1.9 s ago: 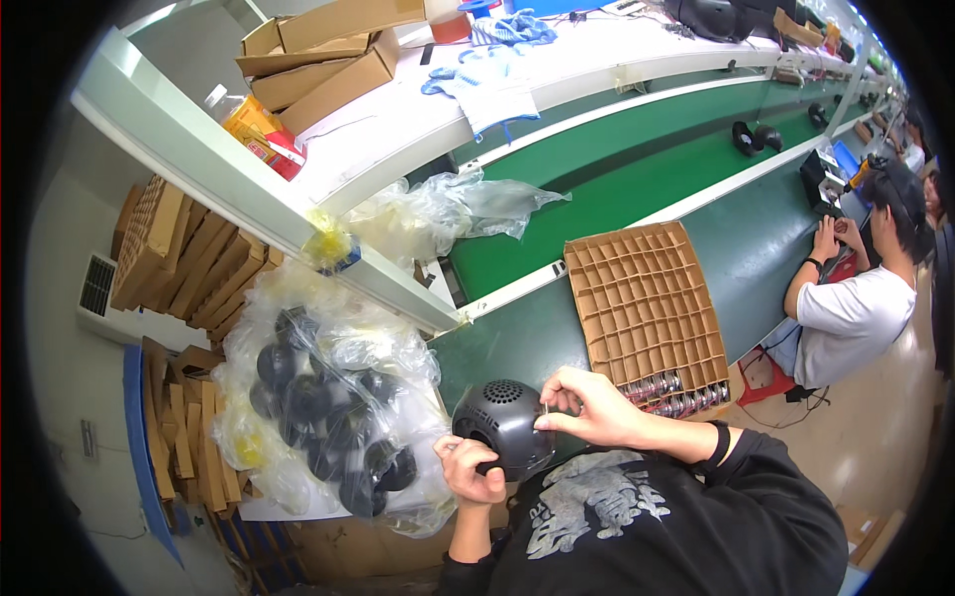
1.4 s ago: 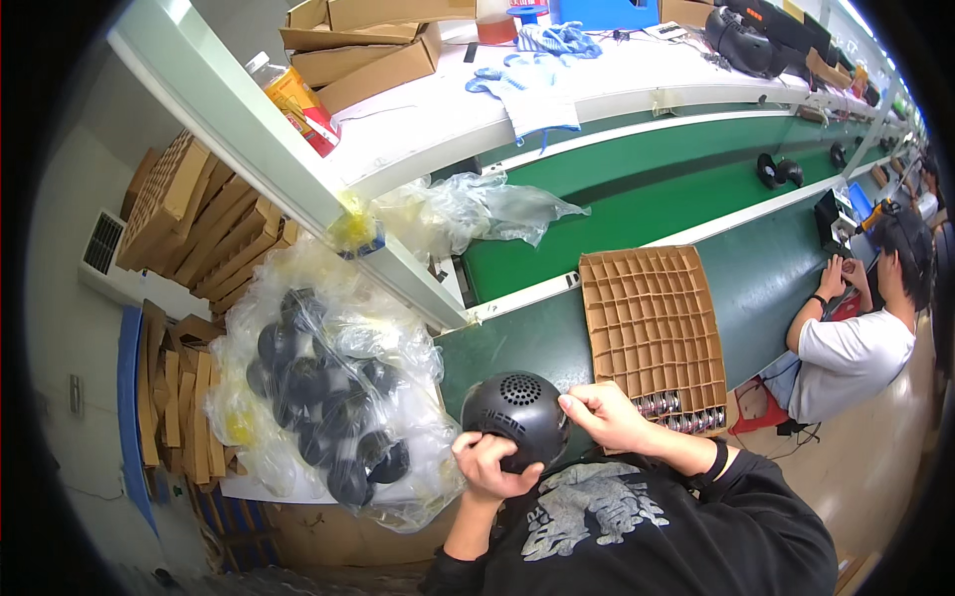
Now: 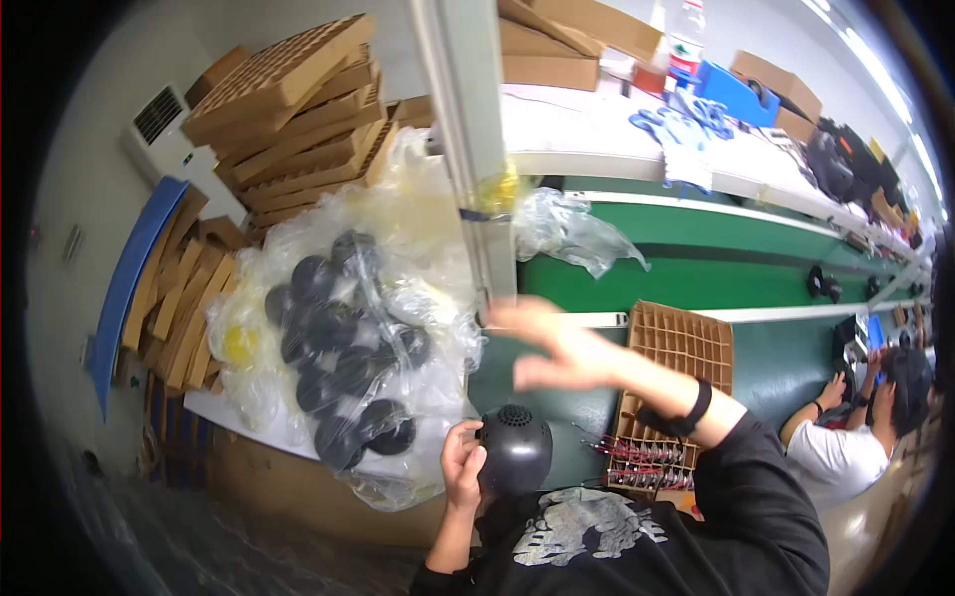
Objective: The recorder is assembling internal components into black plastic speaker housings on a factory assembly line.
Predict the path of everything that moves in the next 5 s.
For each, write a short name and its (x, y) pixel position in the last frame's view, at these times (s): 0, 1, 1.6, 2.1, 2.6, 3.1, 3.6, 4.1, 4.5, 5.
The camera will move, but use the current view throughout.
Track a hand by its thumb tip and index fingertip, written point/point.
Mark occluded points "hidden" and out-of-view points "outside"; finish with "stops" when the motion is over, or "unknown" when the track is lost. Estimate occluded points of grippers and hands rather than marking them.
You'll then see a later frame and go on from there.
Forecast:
black plastic housing half with speaker grille: (515, 446) (735, 387) (742, 379) (753, 367) (669, 390) (682, 392) stops
plain black plastic housing half: hidden (697, 465) (631, 447) (561, 453) (556, 447) (416, 431) (433, 445) (604, 431) (740, 404) (783, 326)
left hand: (482, 449)/(476, 423) (639, 438)/(619, 463) (583, 409)/(581, 440) (517, 408)/(528, 437) (506, 412)/(516, 436) (377, 437)/(392, 415) (380, 444)/(395, 432) (578, 479)/(553, 478) (634, 460)/(634, 439) (610, 468)/(605, 452)
right hand: (517, 382)/(499, 322) (752, 393)/(731, 369) (764, 374)/(739, 364) (757, 351)/(759, 357) (649, 418)/(664, 371) (625, 366)/(632, 362) (501, 195)/(522, 200) (575, 437)/(558, 421) (691, 428)/(680, 423) (757, 336)/(748, 339)

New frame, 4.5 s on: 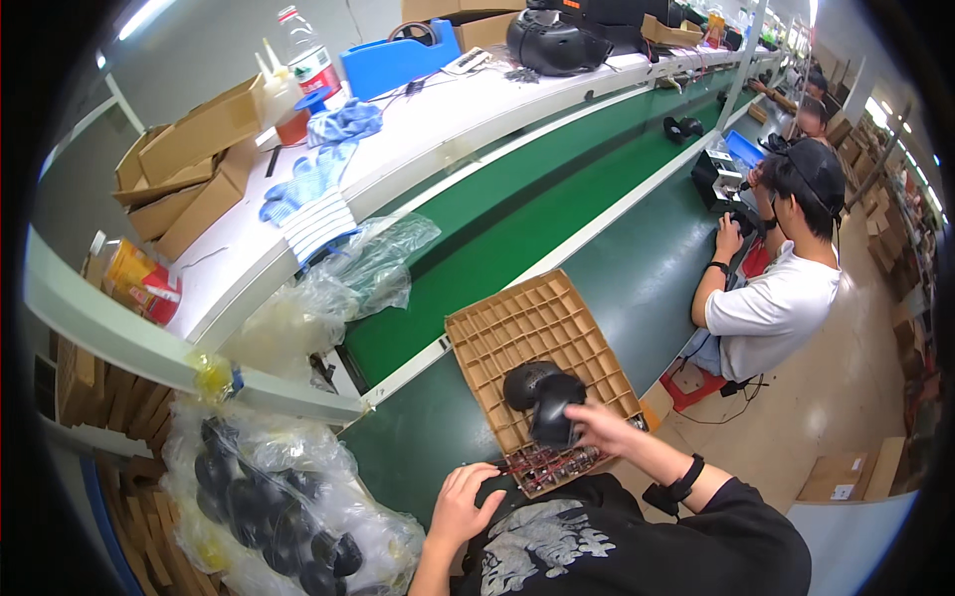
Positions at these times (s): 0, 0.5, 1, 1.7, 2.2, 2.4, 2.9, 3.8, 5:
black plastic housing half with speaker grille: (528, 384) (528, 384) (528, 384) (513, 484) (438, 495) (437, 503) (441, 515) (455, 520) (471, 511)
plain black plastic housing half: (557, 410) (600, 249) (555, 214) stops
small speaker driver with red wire: hidden hidden hidden hidden hidden hidden (594, 421) (437, 524) (471, 508)
left hand: (506, 494)/(493, 475) (499, 503)/(488, 489) (495, 509)/(483, 498) (500, 526)/(478, 443) (405, 509)/(435, 466) (399, 511)/(434, 474) (400, 523)/(441, 479) (406, 516)/(464, 489) (424, 490)/(493, 466)
right hand: (567, 409)/(562, 403) (602, 252)/(596, 260) (543, 273)/(545, 253) (522, 433)/(486, 488) (595, 435)/(594, 424) (593, 435)/(590, 422) (601, 420)/(601, 411) (461, 536)/(424, 514) (484, 466)/(475, 446)

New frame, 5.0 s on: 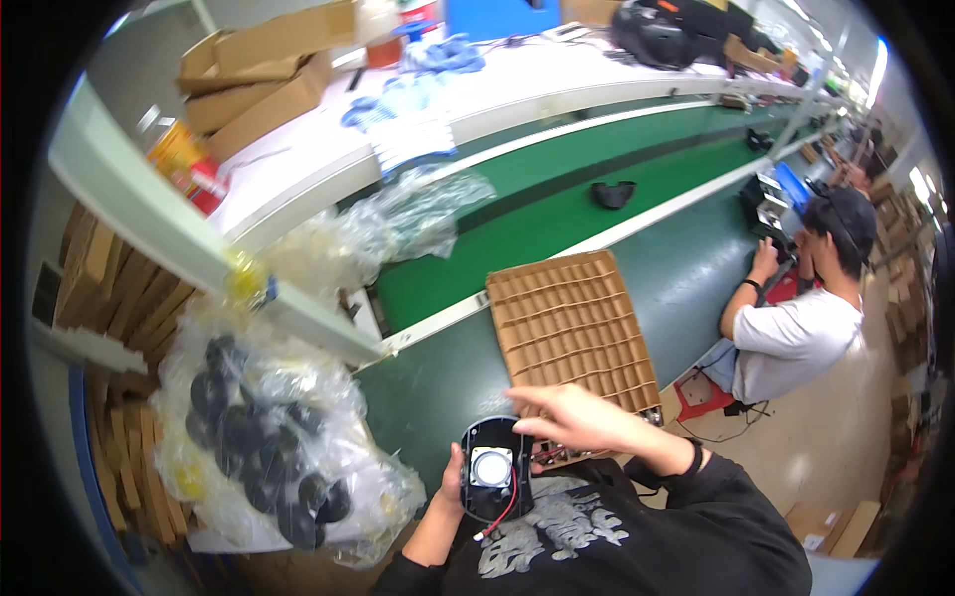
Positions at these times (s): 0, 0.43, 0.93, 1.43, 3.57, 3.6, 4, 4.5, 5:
black plastic housing half with speaker grille: (495, 469) (581, 361) (679, 289) (674, 296) hidden hidden hidden hidden hidden
small speaker driver with red wire: (491, 468) (570, 361) (682, 288) hidden hidden hidden hidden hidden hidden
plain black plastic housing half: hidden hidden hidden hidden (387, 434) (382, 440) (352, 490) (370, 531) (568, 390)
left hand: (448, 440)/(519, 428) (458, 423)/(508, 413) (379, 496)/(383, 487) (341, 499)/(326, 498) (384, 429)/(368, 416) (373, 432)/(358, 420) (357, 504)/(336, 475) (390, 527)/(365, 496) (406, 436)/(440, 463)
right hand: (521, 422)/(512, 401) (611, 346)/(608, 346) (686, 305)/(681, 309) (673, 336)/(670, 338) (464, 556)/(476, 550) (464, 563)/(481, 554) (251, 275)/(273, 280) (417, 554)/(314, 517) (576, 384)/(557, 357)

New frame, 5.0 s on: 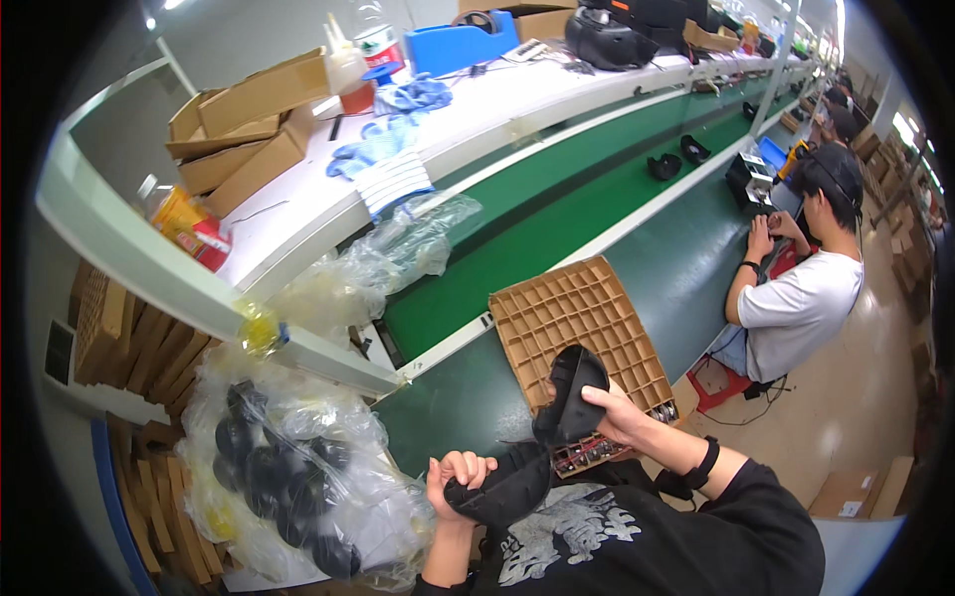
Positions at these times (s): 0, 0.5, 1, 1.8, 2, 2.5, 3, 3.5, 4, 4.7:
plain black plastic housing half: (573, 395) (614, 329) (654, 302) stops
black plastic housing half with speaker grille: (501, 486) (553, 451) (475, 463) (394, 514) (350, 543) (366, 525) (489, 488) (524, 468) (505, 464) (470, 477)
left hand: (427, 456)/(461, 478) (496, 412)/(504, 444) (429, 455)/(448, 465) (358, 520)/(365, 501) (326, 559)/(325, 532) (316, 546)/(347, 554) (453, 519)/(433, 482) (494, 452)/(533, 446) (475, 454)/(513, 444) (428, 473)/(481, 441)
right hand: (580, 389)/(561, 365) (632, 323)/(618, 322) (674, 291)/(665, 305) (486, 412)/(490, 405) (347, 350)/(361, 328) (283, 353)/(312, 291) (501, 482)/(487, 458) (599, 431)/(601, 424) (604, 419)/(602, 415) (622, 366)/(598, 353)

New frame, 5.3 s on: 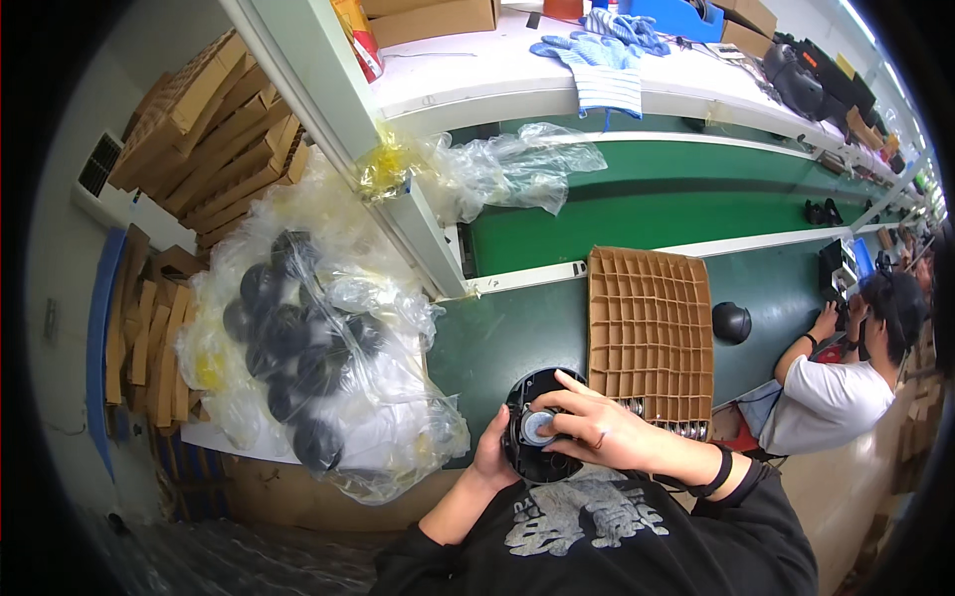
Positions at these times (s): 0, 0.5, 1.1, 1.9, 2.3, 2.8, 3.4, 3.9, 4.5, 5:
plain black plastic housing half: (730, 322) (730, 322) (730, 322) (730, 322) (730, 322) (730, 322) (716, 227) (710, 201) stops
black plastic housing half with speaker grille: (543, 426) (547, 428) (556, 426) (615, 417) (729, 276) (754, 278) stops
small speaker driver with red wire: (539, 428) (539, 428) (550, 424) (599, 417) (725, 276) (749, 284) hidden hidden hidden hidden
black plastic housing half with speaker grille: (316, 444) (316, 444) (316, 444) (316, 444) (316, 444) (316, 444) (316, 444) (316, 444) (321, 443) (423, 433)
left hand: (496, 402)/(547, 395) (504, 401)/(555, 398) (508, 397)/(562, 397) (566, 380)/(611, 400) (519, 397)/(538, 399) (435, 450)/(449, 442) (420, 472)/(424, 465) (361, 460)/(341, 455) (353, 443)/(318, 437) (405, 430)/(398, 423)
right hand: (555, 450)/(551, 432) (553, 454)/(563, 439) (566, 448)/(565, 428) (637, 391)/(628, 388) (741, 300)/(739, 302) (742, 309)/(751, 310) (720, 246)/(731, 220) (660, 280)/(659, 256) (617, 372)/(607, 350) (515, 436)/(506, 412)

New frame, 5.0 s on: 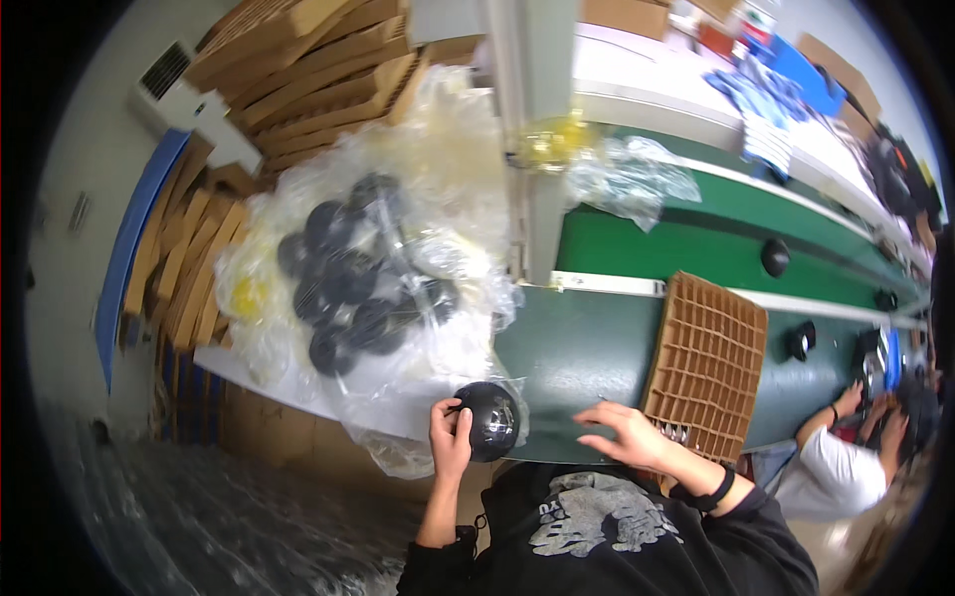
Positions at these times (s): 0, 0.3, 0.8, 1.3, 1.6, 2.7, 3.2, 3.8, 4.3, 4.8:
black plastic housing half with speaker grille: (486, 419) (590, 414) (639, 388) (637, 375) (593, 362) (588, 400) (631, 418) (640, 474) (699, 495) (764, 418)
plain black plastic housing half: hidden hidden hidden hidden hidden hidden hidden hidden (617, 513) (656, 433)
left hand: (465, 411)/(457, 402) (553, 400)/(547, 383) (633, 431)/(614, 409) (622, 370)/(609, 345) (569, 362)/(553, 335) (570, 413)/(545, 378) (619, 418)/(608, 385) (623, 430)/(622, 431) (602, 442)/(607, 464) (672, 447)/(660, 429)
right hand: (585, 440)/(582, 415) (598, 448)/(614, 390) (671, 406)/(673, 420) (638, 494)/(651, 493) (711, 357)/(724, 364) (634, 417)/(626, 397) (665, 437)/(658, 415) (653, 503)/(639, 448) (713, 513)/(726, 438) (773, 434)/(748, 381)

